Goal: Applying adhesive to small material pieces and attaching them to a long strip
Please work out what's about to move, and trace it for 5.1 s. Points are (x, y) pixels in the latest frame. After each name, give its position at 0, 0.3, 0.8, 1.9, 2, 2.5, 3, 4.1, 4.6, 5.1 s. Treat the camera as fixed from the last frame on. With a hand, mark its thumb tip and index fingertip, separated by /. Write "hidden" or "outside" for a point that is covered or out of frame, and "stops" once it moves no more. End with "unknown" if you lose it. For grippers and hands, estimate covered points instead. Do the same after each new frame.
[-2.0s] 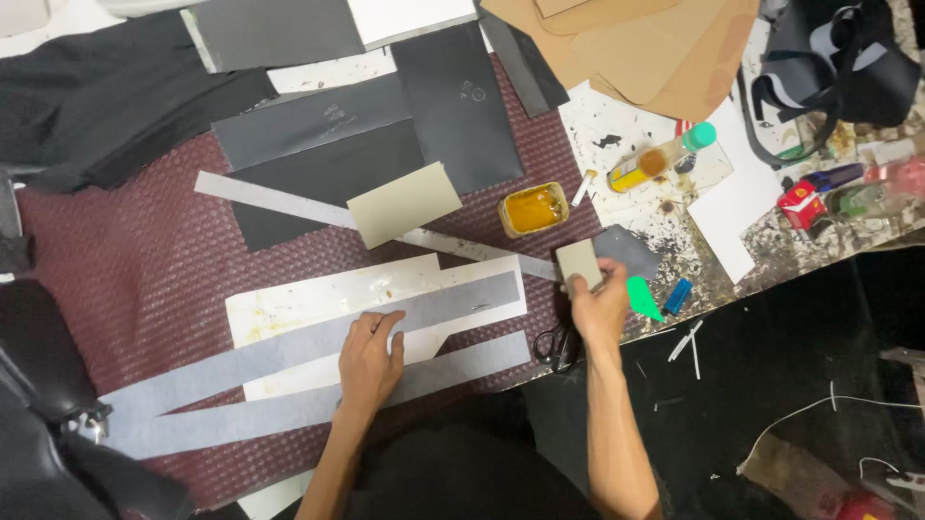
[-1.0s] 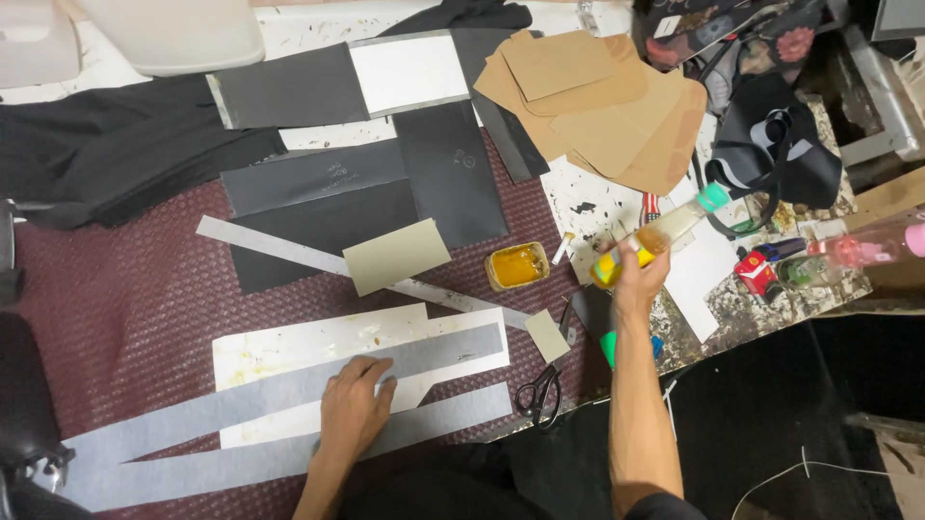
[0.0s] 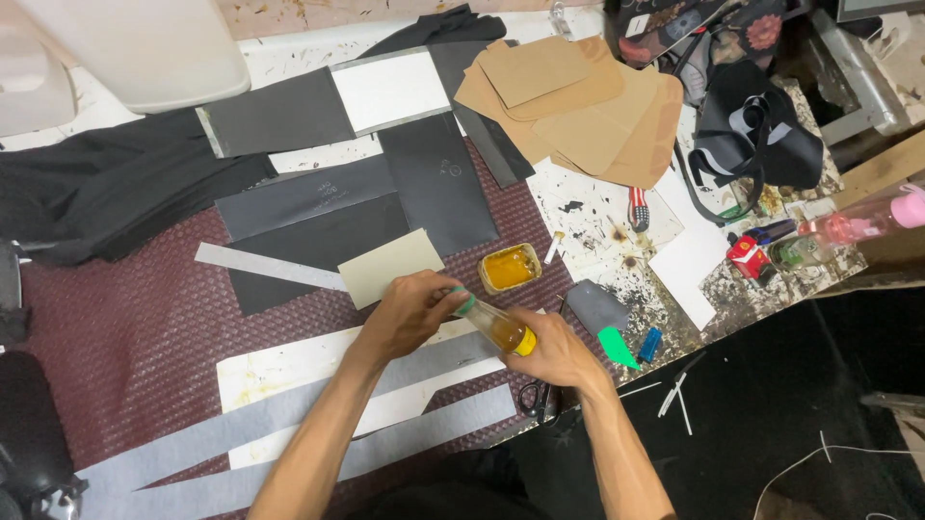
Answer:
glue bottle with yellow label: (500, 326) (496, 320) (495, 313) (515, 322) (514, 325) (537, 313) (562, 291) stops
green bottle cap: (460, 299) (454, 298) (453, 294) (484, 288) (485, 296) (462, 271) (418, 273) (492, 248) (498, 249) (506, 241)
left hand: (468, 296)/(467, 293) (465, 281)/(458, 296) (460, 274)/(440, 305) (489, 289)/(478, 285) (489, 284)/(462, 300) (469, 256)/(462, 269) (416, 272)/(417, 255) (492, 256)/(494, 236) (500, 256)/(498, 239) (501, 252)/(505, 232)
right hand: (505, 360)/(496, 329) (502, 347)/(500, 308) (508, 339)/(502, 303) (513, 354)/(519, 331) (517, 356)/(523, 333) (542, 339)/(554, 326) (590, 321)/(591, 292) (592, 322)/(599, 299) (596, 317)/(605, 294) (577, 330)/(591, 305)

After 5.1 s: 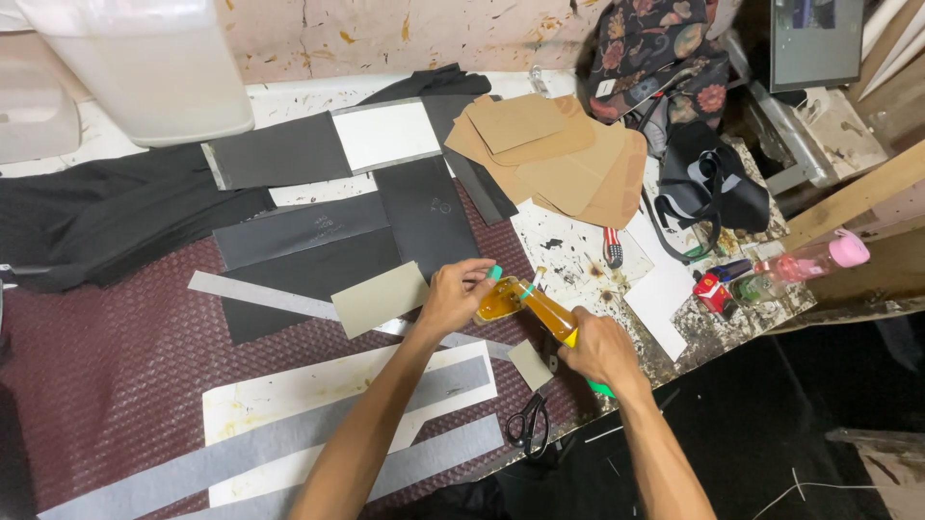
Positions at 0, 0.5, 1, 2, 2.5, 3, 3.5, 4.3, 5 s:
glue bottle with yellow label: (554, 318) (560, 324) (562, 323) (527, 324) (537, 334) (538, 344) (542, 340) (709, 310) (705, 307)
green bottle cap: (496, 272) (528, 280) (537, 274) (522, 272) (532, 261) (530, 278) (531, 276) (756, 306) (746, 296)
left hand: (490, 282)/(494, 263) (524, 291)/(539, 275) (530, 284)/(540, 264) (523, 273)/(524, 258) (529, 265)/(538, 251) (525, 271)/(536, 258) (529, 282)/(541, 260) (395, 386)/(395, 372) (397, 376)/(394, 368)
right hand: (561, 356)/(574, 333) (554, 363)/(559, 342) (550, 357)/(554, 340) (508, 363)/(507, 335) (522, 364)/(511, 335) (548, 380)/(517, 356) (560, 381)/(528, 361) (686, 301)/(721, 308) (597, 341)/(597, 331)

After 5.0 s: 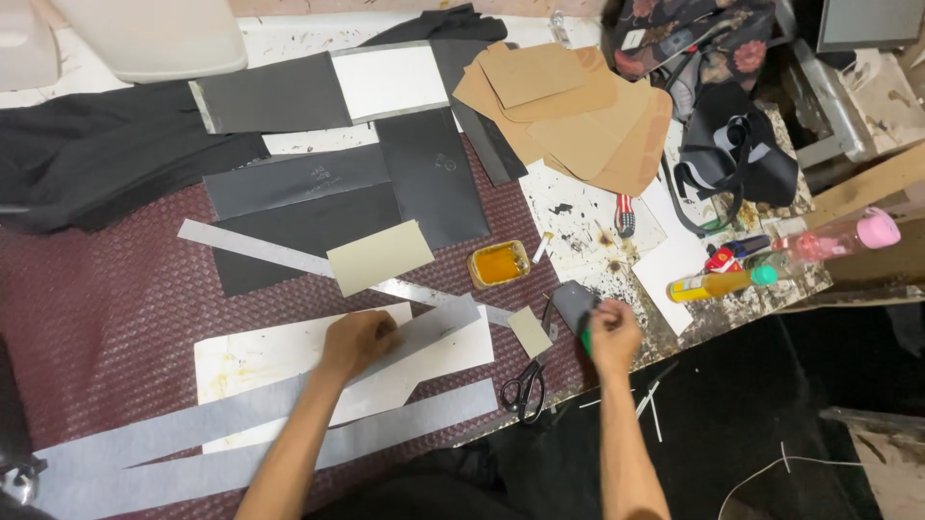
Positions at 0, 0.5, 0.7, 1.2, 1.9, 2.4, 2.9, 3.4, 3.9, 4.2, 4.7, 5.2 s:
small beige spreader card: (529, 331) (540, 324) (541, 330) (542, 349) (548, 367) (555, 274) (507, 262) (509, 262) (541, 266) (541, 272) (537, 290) (550, 303)
left hand: (394, 339)/(392, 331) (397, 341)/(391, 328) (398, 343)/(391, 330) (401, 347)/(392, 332) (401, 354)/(392, 340) (400, 353)/(392, 336) (391, 353)/(393, 347) (375, 359)/(370, 343) stops
right hand: (602, 316)/(602, 305) (532, 333)/(538, 326) (536, 332)/(534, 324) (547, 360)/(536, 348) (540, 379)/(544, 360) (559, 286)/(568, 274) (515, 265)/(516, 259) (519, 266)/(518, 259) (547, 273)/(549, 269) (546, 278)/(548, 275) (539, 299)/(542, 296) (556, 306)/(558, 292)

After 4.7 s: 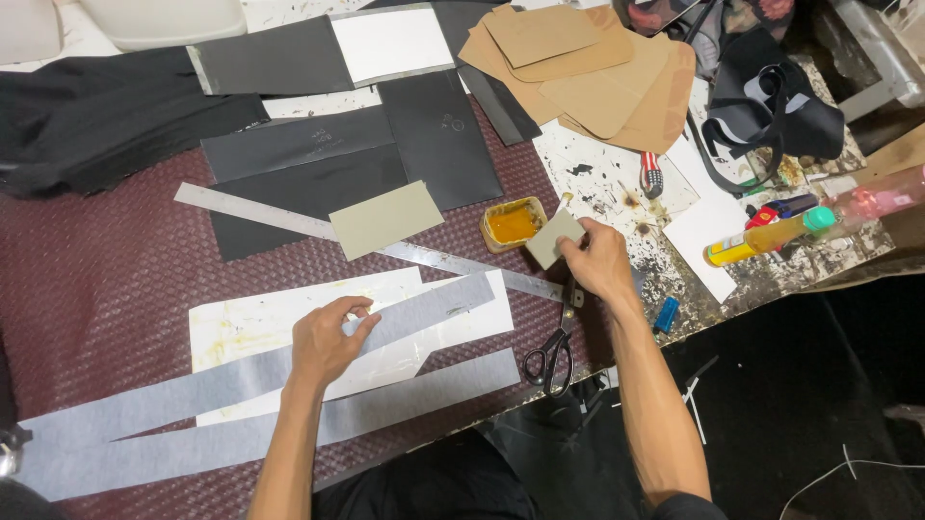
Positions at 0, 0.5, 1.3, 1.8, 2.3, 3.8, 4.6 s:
small beige spreader card: (554, 238) (568, 243) (415, 326) (410, 326) (530, 298) (462, 298) (291, 338)
long loose gray strip: (260, 373) (260, 373) (254, 380) (246, 368) (298, 349) (409, 310) (441, 301)
left hand: (375, 319)/(370, 308) (374, 319)/(370, 307) (366, 318)/(371, 308) (372, 350)/(362, 305) (313, 364)/(306, 331) (268, 357)/(263, 330) (172, 389)/(143, 365)
right hand: (556, 246)/(560, 245) (575, 245)/(577, 231) (421, 328)/(412, 304) (417, 331)/(410, 307) (531, 310)/(526, 286) (469, 300)/(461, 285) (302, 342)/(305, 319)

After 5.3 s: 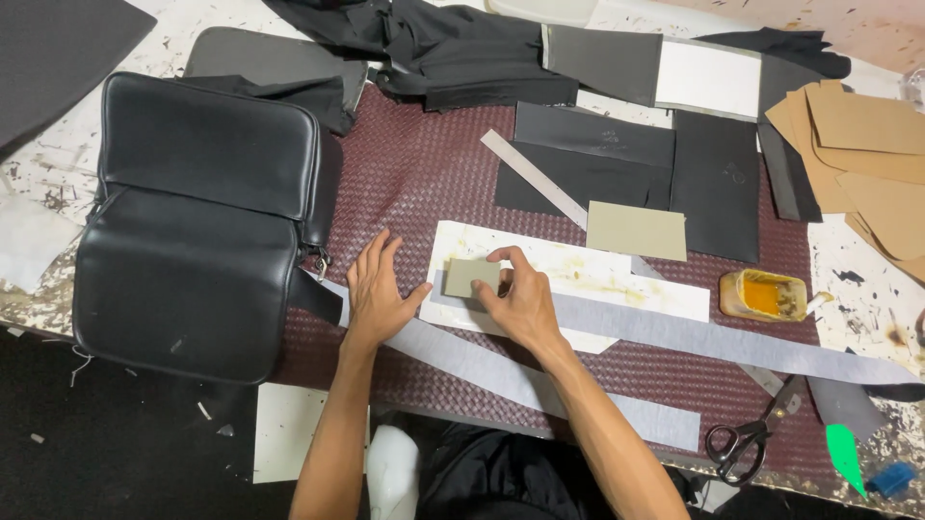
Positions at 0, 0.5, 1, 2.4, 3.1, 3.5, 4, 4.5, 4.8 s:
small beige spreader card: (473, 277) (476, 256) (472, 275) (445, 284) (444, 285) (442, 285) (449, 289) stops
left hand: (431, 286)/(400, 240) (409, 276)/(397, 241) (433, 290)/(379, 237) stops
right hand: (480, 288)/(489, 264) (485, 254)/(484, 250) (473, 284)/(475, 254) (466, 279)/(451, 284) (468, 277)/(454, 286) (460, 281)/(454, 291) (467, 283)/(464, 292) stops

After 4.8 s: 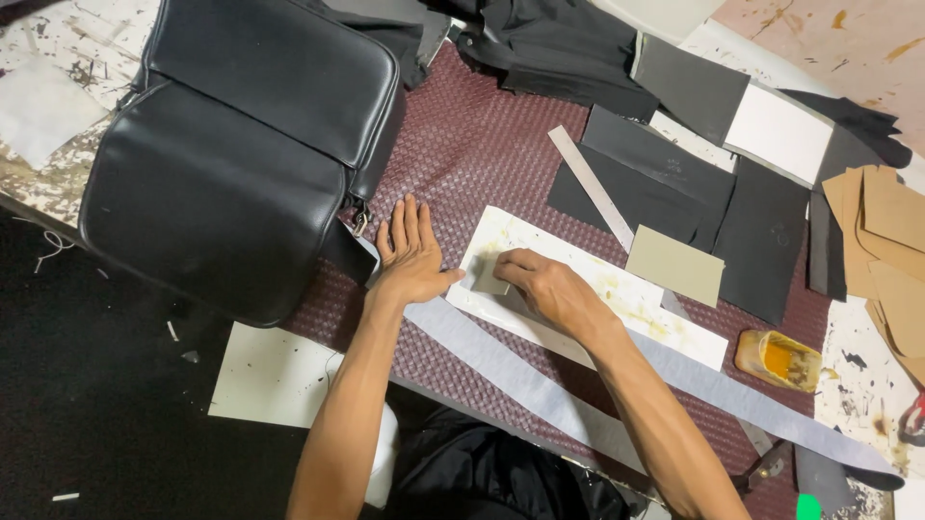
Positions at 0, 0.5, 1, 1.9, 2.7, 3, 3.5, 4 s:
small beige spreader card: (491, 276) (502, 283) (807, 317) (796, 350) (831, 386) (806, 420) (514, 269) (468, 263)
right hand: (511, 277)/(501, 280) (522, 286)/(516, 290) (831, 334)/(829, 323) (817, 366)/(815, 369) (847, 401)/(837, 403) (823, 424)/(821, 433) (538, 266)/(525, 263) (489, 259)/(486, 264)

